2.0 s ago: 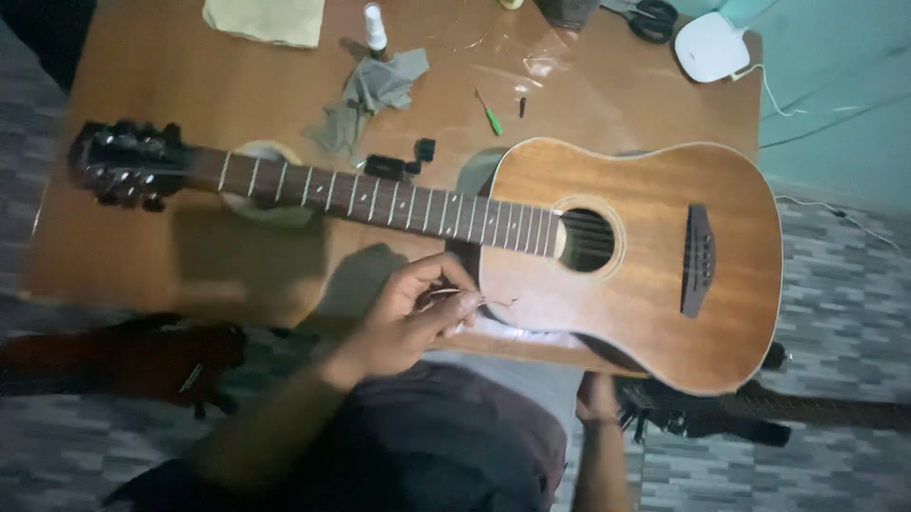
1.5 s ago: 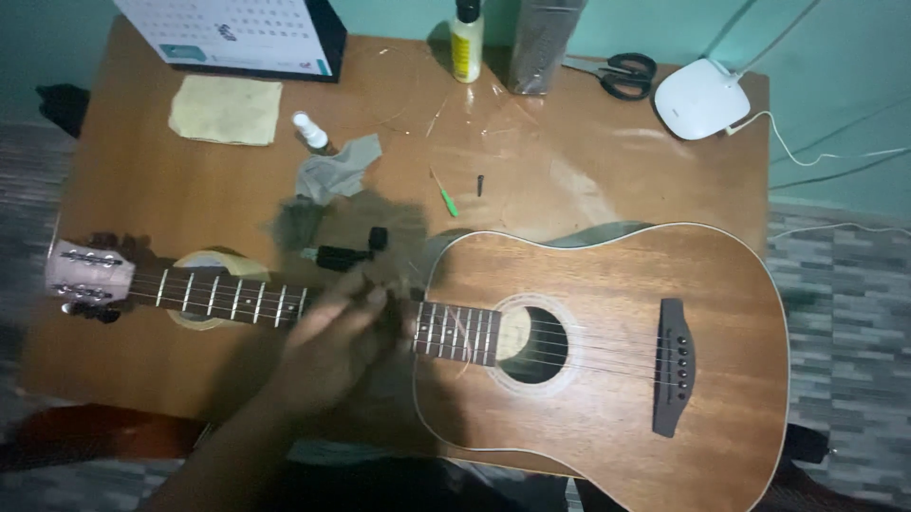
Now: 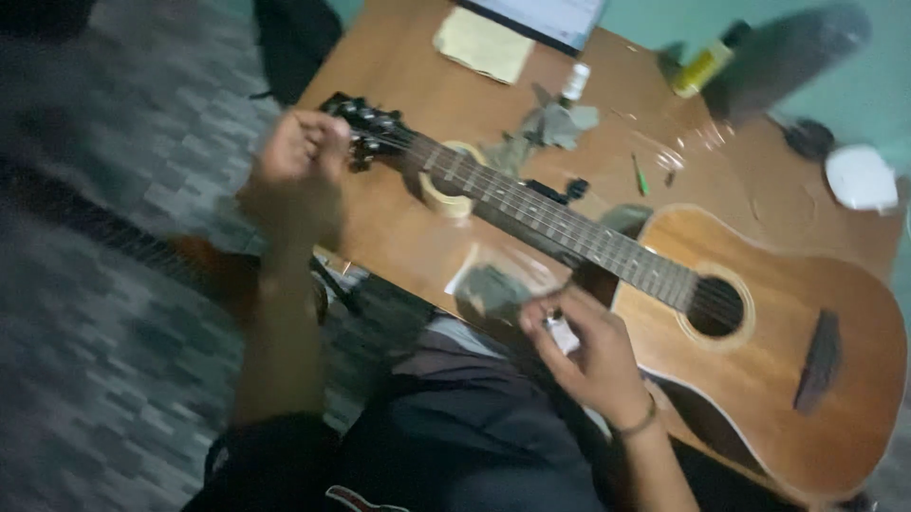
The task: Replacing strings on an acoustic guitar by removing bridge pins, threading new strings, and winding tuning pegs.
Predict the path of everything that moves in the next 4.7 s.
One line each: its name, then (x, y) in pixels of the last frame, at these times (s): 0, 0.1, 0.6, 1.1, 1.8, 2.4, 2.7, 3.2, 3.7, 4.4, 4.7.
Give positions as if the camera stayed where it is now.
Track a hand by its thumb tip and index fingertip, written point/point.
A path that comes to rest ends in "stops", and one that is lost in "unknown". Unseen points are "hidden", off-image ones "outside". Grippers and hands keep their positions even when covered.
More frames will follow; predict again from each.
left hand: (336, 124)/(338, 140) (299, 121)/(297, 139) (330, 148)/(339, 167) (342, 151)/(335, 143) (352, 151)/(340, 149) (348, 155)/(340, 156) (344, 148)/(337, 160) (339, 148)/(337, 153) (341, 147)/(336, 158) (345, 153)/(336, 153) (344, 158)/(333, 156)
right hand: (529, 320)/(527, 325) (496, 272)/(496, 261) (456, 185)/(461, 174) (458, 181)/(472, 179) (462, 184)/(478, 185) (459, 181)/(468, 174) (463, 182)/(466, 175) (463, 183)/(468, 178) (460, 184)/(473, 185) stops

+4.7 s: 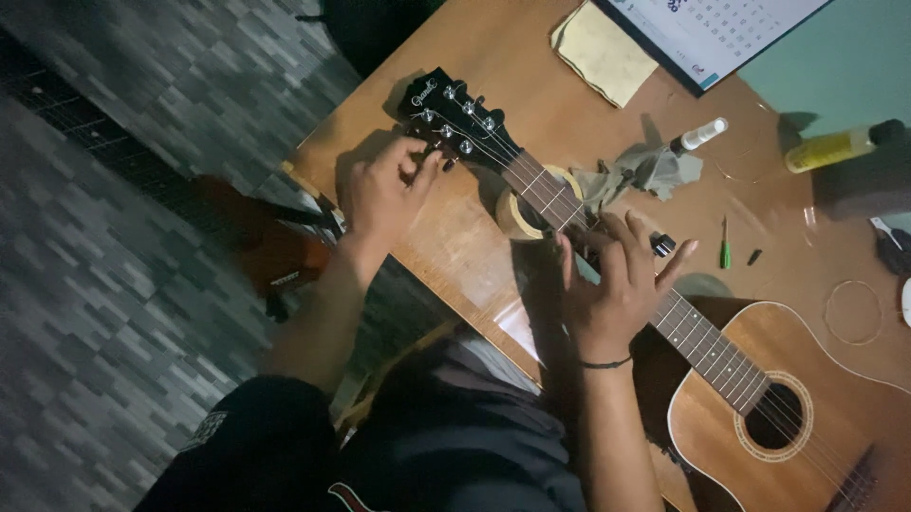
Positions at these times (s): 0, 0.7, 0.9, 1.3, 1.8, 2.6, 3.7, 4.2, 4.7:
left hand: (437, 159)/(424, 153) (435, 152)/(430, 151) (432, 150)/(422, 174) (436, 147)/(424, 176) (431, 143)/(430, 160) (434, 153)/(428, 143) (443, 134)/(429, 136) (429, 115)/(432, 126) (446, 124)/(431, 137)
right hand: (564, 232)/(581, 235) (569, 230)/(584, 239) (565, 230)/(578, 232) (565, 229)/(578, 240) (566, 229)/(575, 237) (563, 231)/(578, 242) (447, 127)/(447, 124) stops

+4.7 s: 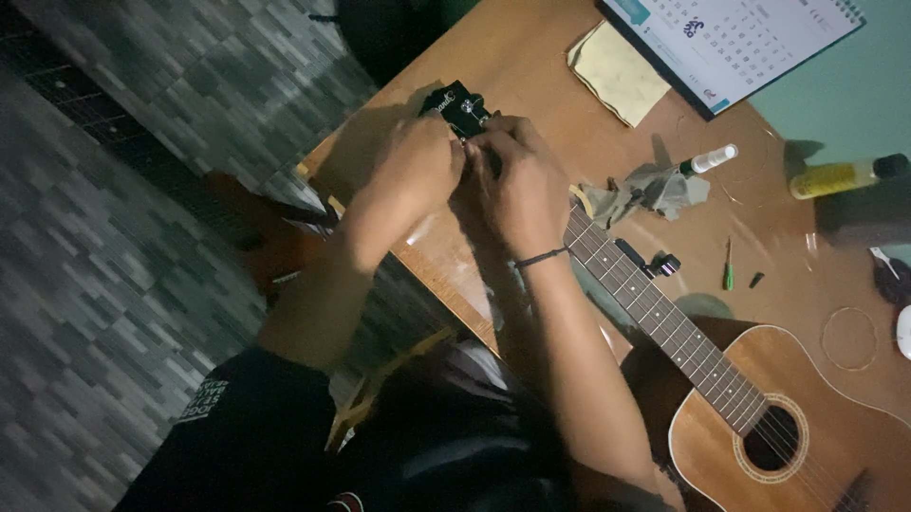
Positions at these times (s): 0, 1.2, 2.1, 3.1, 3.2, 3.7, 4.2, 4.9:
long bronze guitar string: (464, 142) (463, 142) (461, 154) (466, 146) (469, 146) (474, 206) (588, 342) outside
left hand: (464, 143)/(447, 153) (451, 134)/(448, 147) (453, 167)/(451, 166) (460, 149)/(463, 144) (456, 149)/(462, 146) (487, 241)/(510, 232) (535, 228)/(551, 269) outside
right hand: (472, 147)/(471, 149) (475, 148)/(472, 148) (472, 153)/(476, 152) (481, 148)/(491, 145) (493, 141)/(497, 138) (465, 190)/(462, 175) (608, 392)/(626, 382) outside

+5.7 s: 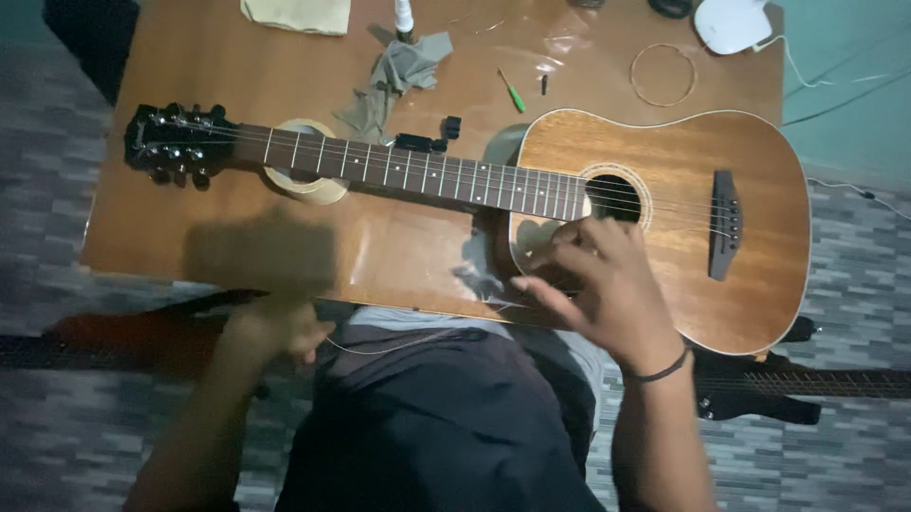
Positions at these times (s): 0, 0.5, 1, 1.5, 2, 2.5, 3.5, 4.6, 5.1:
green-handled pry tool: (512, 92) (512, 92) (525, 59) (637, 267) (700, 267) (710, 244) (696, 253) (705, 244) (704, 244)
long bronze guitar string: (391, 347) (424, 330) (502, 259) (614, 269) hidden hidden (674, 231) (619, 233) (611, 234)
left hand: (347, 326)/(306, 361) (311, 338)/(303, 358) (446, 212)/(435, 231) (606, 289)/(621, 274) (687, 287)/(697, 270) (690, 252)/(696, 252) (678, 262)/(682, 264) (697, 253)/(709, 257) (689, 255)/(695, 263)
right hand: (523, 285)/(535, 271) (530, 82)/(548, 80) (513, 80)/(515, 58) (605, 287)/(634, 271) (759, 273)/(804, 265) (770, 258)/(776, 252) (732, 260)/(738, 233) stops

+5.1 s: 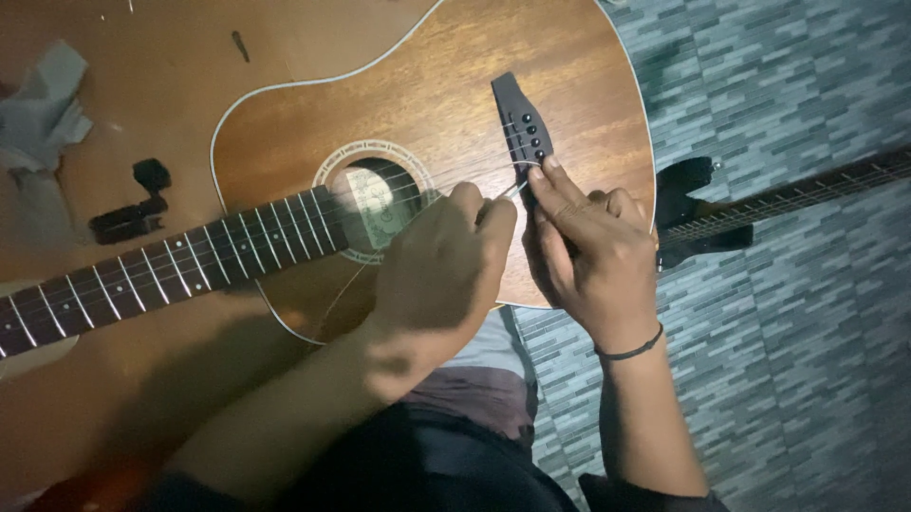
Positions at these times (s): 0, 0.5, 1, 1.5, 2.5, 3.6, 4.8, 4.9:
green-handled pry tool: (508, 192) (517, 191) (516, 191) (527, 182) (534, 178) (537, 177) (524, 178) (516, 186)
long bronze guitar string: (367, 263) (371, 242) (370, 239) (358, 245) (526, 162) (363, 244) (365, 230) (347, 241)
left hand: (480, 233)/(488, 245) (465, 227)/(493, 241) (465, 232)/(490, 235) (471, 213)/(500, 194) (485, 192)/(497, 183) (528, 198)/(497, 207) (485, 204)/(495, 210) (495, 195)/(495, 240)
right hand: (543, 211)/(530, 176) (545, 215)/(531, 180) (548, 212)/(530, 179) (580, 198)/(588, 157) (579, 187)/(581, 158) (559, 209)/(548, 179) (548, 219)/(536, 177) (549, 217)/(532, 179)

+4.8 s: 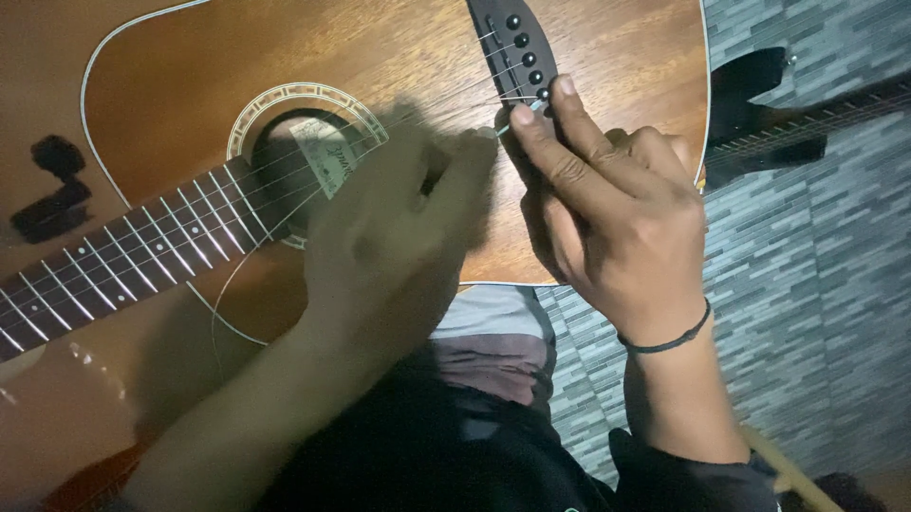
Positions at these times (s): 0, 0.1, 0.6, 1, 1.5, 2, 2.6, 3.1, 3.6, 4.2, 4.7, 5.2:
green-handled pry tool: (503, 128) (501, 132) (503, 127) (515, 160) (504, 111) (492, 95) (210, 256) (100, 270) outside (79, 32) stops
black bridge pin: hidden hidden hidden (546, 99) (572, 90) (557, 108) hidden hidden hidden outside outside outside
long bronze guitar string: (270, 235) (274, 235) (272, 232) (264, 248) (480, 126) (490, 105) (300, 220) (117, 339) outside outside outside outside
left hand: (448, 171)/(461, 181) (470, 149)/(479, 208) (458, 135)/(469, 135) (491, 198)/(475, 193) (459, 120)/(442, 149) (461, 121)/(439, 131) (199, 287)/(160, 359) (108, 326)/(72, 358) outside outside outside outside
right hand: (547, 175)/(525, 118) (549, 172)/(520, 122) (554, 171)/(523, 120) (541, 115)/(552, 91) (592, 78)/(594, 77) (537, 119)/(547, 111) (429, 172)/(452, 168) outside outside outside outside outside

